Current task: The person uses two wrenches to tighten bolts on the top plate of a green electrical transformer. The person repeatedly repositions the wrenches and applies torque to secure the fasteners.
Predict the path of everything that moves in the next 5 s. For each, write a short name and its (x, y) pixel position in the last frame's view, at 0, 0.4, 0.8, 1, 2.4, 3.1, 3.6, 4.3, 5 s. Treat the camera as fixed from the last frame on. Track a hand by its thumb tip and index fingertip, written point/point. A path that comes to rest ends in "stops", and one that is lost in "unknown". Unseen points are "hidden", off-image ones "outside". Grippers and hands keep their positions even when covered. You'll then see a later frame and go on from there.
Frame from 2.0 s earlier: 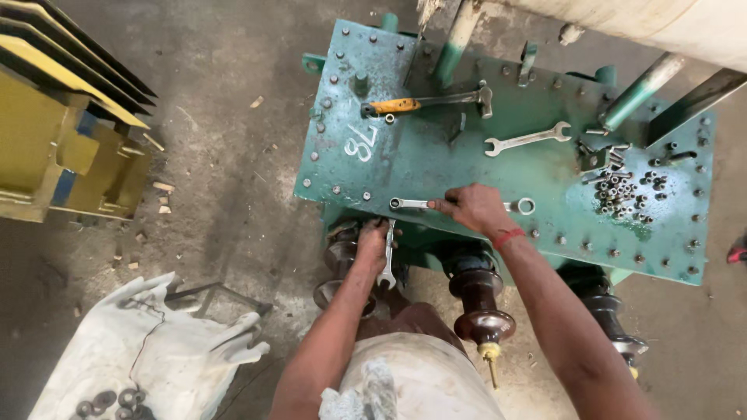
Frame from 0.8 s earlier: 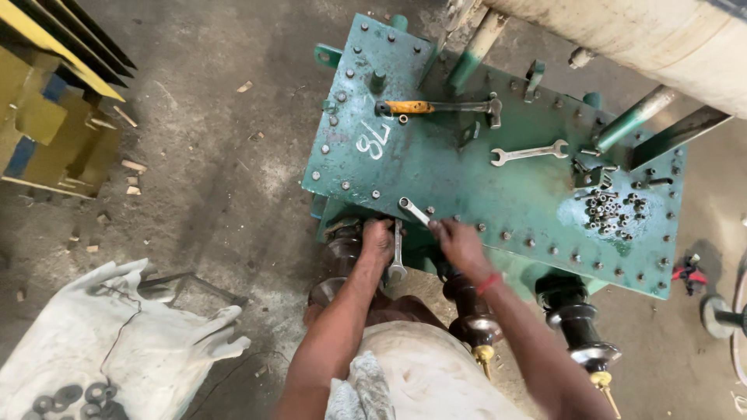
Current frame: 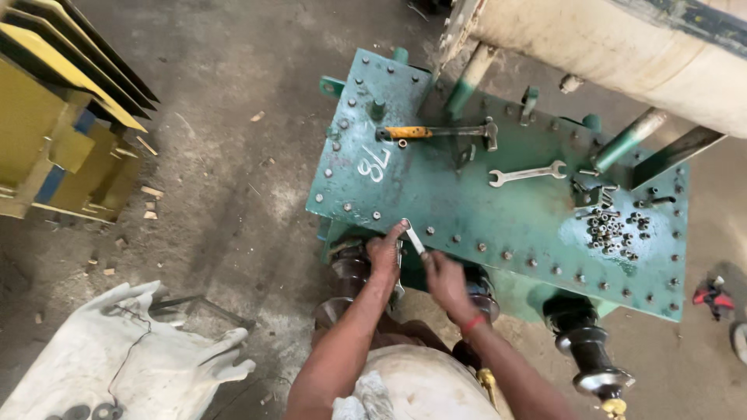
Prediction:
long double-ended ring wrench: (430, 264) (465, 205) (428, 267) (468, 218) (429, 237) (423, 232) (422, 232) (422, 229) (460, 226)
silver open-ended wrench: (398, 271) (399, 276) (399, 275) (398, 272) (398, 275) (395, 272) (396, 270) (398, 261) (399, 255)
left hand: (401, 220)/(398, 225) (403, 224)/(400, 227) (399, 223)/(401, 229) (401, 226)/(401, 232) (376, 216)/(395, 220) (374, 217)/(392, 220) (377, 221)/(394, 220) (375, 216)/(396, 219) (400, 216)/(402, 221)
right hand: (422, 241)/(425, 247) (435, 214)/(453, 213) (422, 257)/(426, 259) (434, 223)/(453, 225) (404, 232)/(412, 223) (399, 230)/(407, 224) (399, 230)/(410, 232) (396, 228)/(410, 228) (428, 223)/(440, 224)

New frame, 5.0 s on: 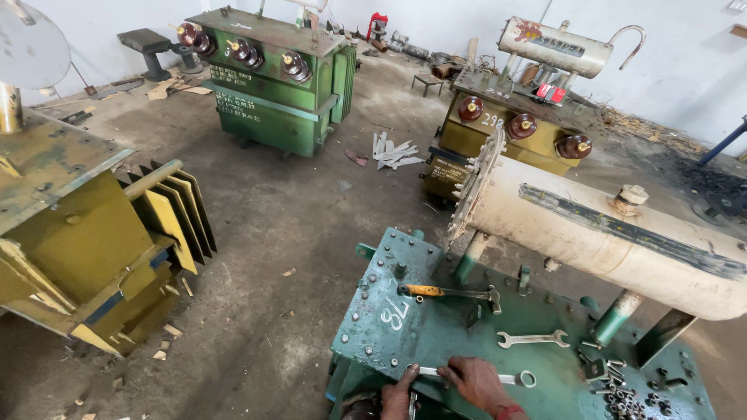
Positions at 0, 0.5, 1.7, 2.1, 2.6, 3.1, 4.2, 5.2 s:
long double-ended ring wrench: (473, 376) (470, 359) (472, 361) (435, 417) (479, 381) (481, 374) outside (477, 359)
silver open-ended wrench: (413, 408) hidden (416, 409) (417, 415) outside outside outside outside
left hand: (416, 364)/(416, 372) (423, 351)/(422, 352) (421, 369)/(422, 374) (416, 370)/(418, 375) (418, 374)/(417, 377) (417, 369)/(418, 373) (416, 363)/(416, 368) (420, 369)/(422, 379)
right hand: (442, 369)/(454, 373) (445, 363)/(461, 361) (460, 358)/(476, 359) (458, 401)/outside (461, 384)/(478, 392) (458, 376)/(478, 382) (458, 400)/(461, 401) (471, 376)/(502, 372)

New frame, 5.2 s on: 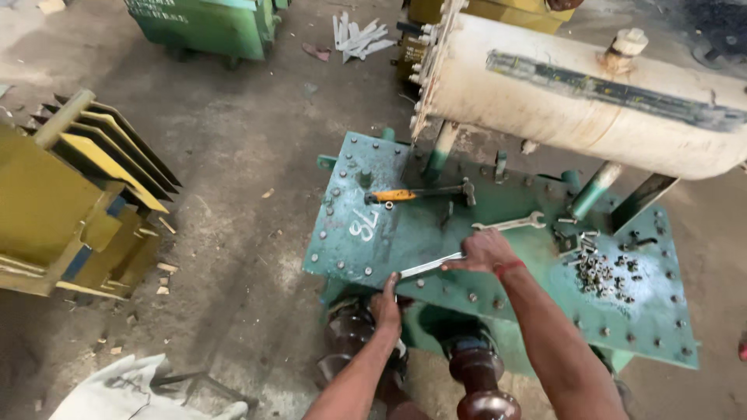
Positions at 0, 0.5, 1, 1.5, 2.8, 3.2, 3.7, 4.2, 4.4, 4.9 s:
long double-ended ring wrench: (449, 260) (456, 285) (447, 249) (436, 319) (451, 266) (454, 266) (434, 325) (469, 307) (460, 302) (442, 315)
silver open-ended wrench: (399, 333) (398, 335) (399, 333) (396, 332) (401, 331) (399, 328) (394, 326) (419, 330) (422, 328) (414, 337)
left hand: (394, 277)/(399, 284) (394, 279)/(399, 285) (394, 272)/(395, 289) (389, 273)/(392, 291) (391, 273)/(395, 284) (394, 271)/(394, 285) (384, 296)/(395, 300) (403, 293)/(409, 296) (407, 290)/(414, 293) (409, 290)/(415, 294)
right hand: (443, 278)/(475, 267) (461, 294)/(485, 296) (448, 255)/(474, 240) (442, 335)/(464, 342) (465, 271)/(487, 263) (460, 274)/(490, 267) (433, 331)/(450, 347) (465, 300)/(454, 305) (465, 307)/(458, 314) (448, 311)/(450, 327)

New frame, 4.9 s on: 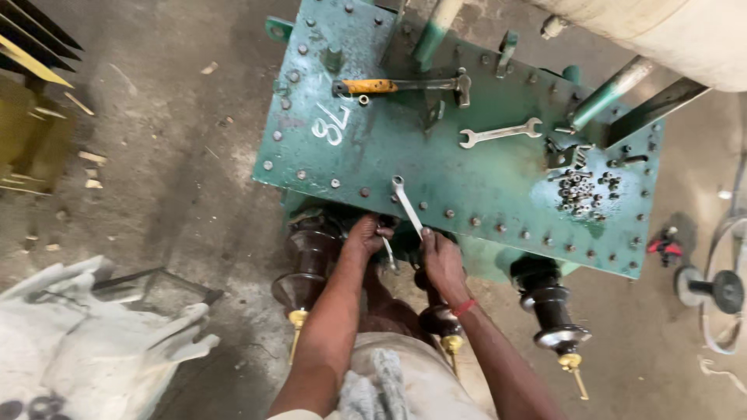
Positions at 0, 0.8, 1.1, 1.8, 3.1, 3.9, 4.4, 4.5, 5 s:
long double-ended ring wrench: (421, 232) (434, 220) (436, 228) (445, 236) (444, 245) (449, 237) (456, 228) (452, 227) (471, 185)
silver open-ended wrench: (386, 245) (388, 236) (389, 239) (389, 240) (395, 234) (394, 234) (382, 266) (384, 268) (383, 237)
left hand: (385, 197)/(391, 200) (383, 195)/(385, 196) (384, 196)/(388, 198) (385, 197)/(388, 200) (380, 193)/(381, 192) (378, 193)/(383, 193) (389, 226)/(395, 241) (390, 227)/(395, 236) (387, 211)/(389, 203)
right hand: (429, 229)/(429, 244) (444, 228)/(433, 246) (438, 235)/(431, 249) (442, 242)/(438, 252) (455, 245)/(439, 254) (456, 243)/(443, 247) (464, 231)/(453, 237) (454, 227)/(451, 234) (452, 183)/(459, 184)

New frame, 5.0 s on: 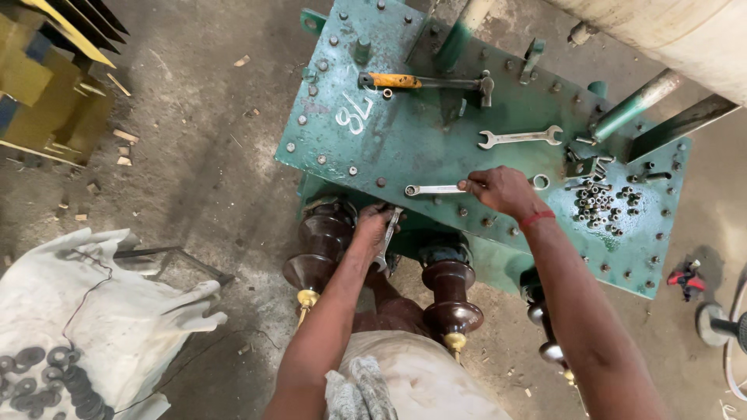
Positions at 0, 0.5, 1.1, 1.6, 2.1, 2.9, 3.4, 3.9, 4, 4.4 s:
long double-ended ring wrench: (476, 187) (436, 241) (472, 180) (440, 258) (482, 176) (484, 166) (427, 258) (473, 169) (480, 182) (434, 249)
silver open-ended wrench: (389, 237) (393, 238) (399, 245) (403, 251) (403, 252) (407, 246) (403, 249) (405, 249) (407, 255) (399, 248)
left hand: (394, 211)/(396, 204) (394, 211)/(396, 200) (411, 191)/(406, 197) (409, 190)/(407, 198) (411, 187)/(404, 197) (411, 187)/(404, 190) (406, 186)/(399, 201) (410, 190)/(407, 198) (411, 192)/(407, 201) (403, 188)/(399, 202)
right hand: (458, 184)/(465, 186) (442, 237)/(445, 240) (454, 186)/(459, 185) (447, 265)/(462, 272) (483, 188)/(512, 178) (482, 181)/(506, 170) (429, 276)/(445, 280) (476, 175)/(502, 161) (478, 183)/(505, 176) (437, 273)/(451, 277)

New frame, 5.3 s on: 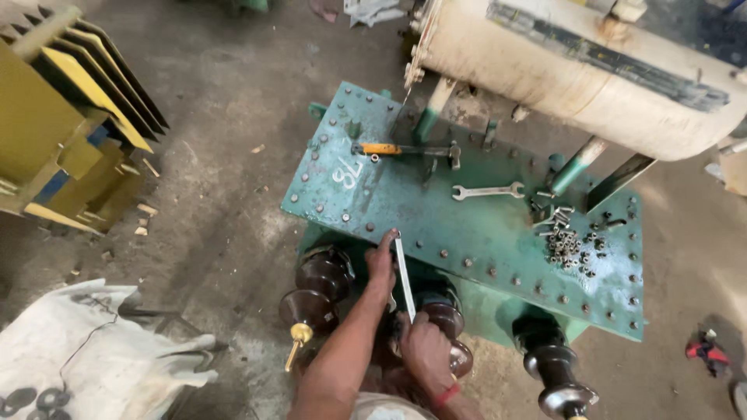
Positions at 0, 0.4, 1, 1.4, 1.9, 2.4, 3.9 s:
long double-ended ring wrench: (407, 294) (454, 226) (416, 293) (456, 236) (424, 297) (454, 241) (439, 274)
right hand: (407, 321)/(422, 329) (463, 235)/(480, 225) (424, 324)/(444, 331) (465, 247)/(481, 242) (426, 309)/(445, 316) (458, 245)/(475, 240) (443, 286)/(463, 288)

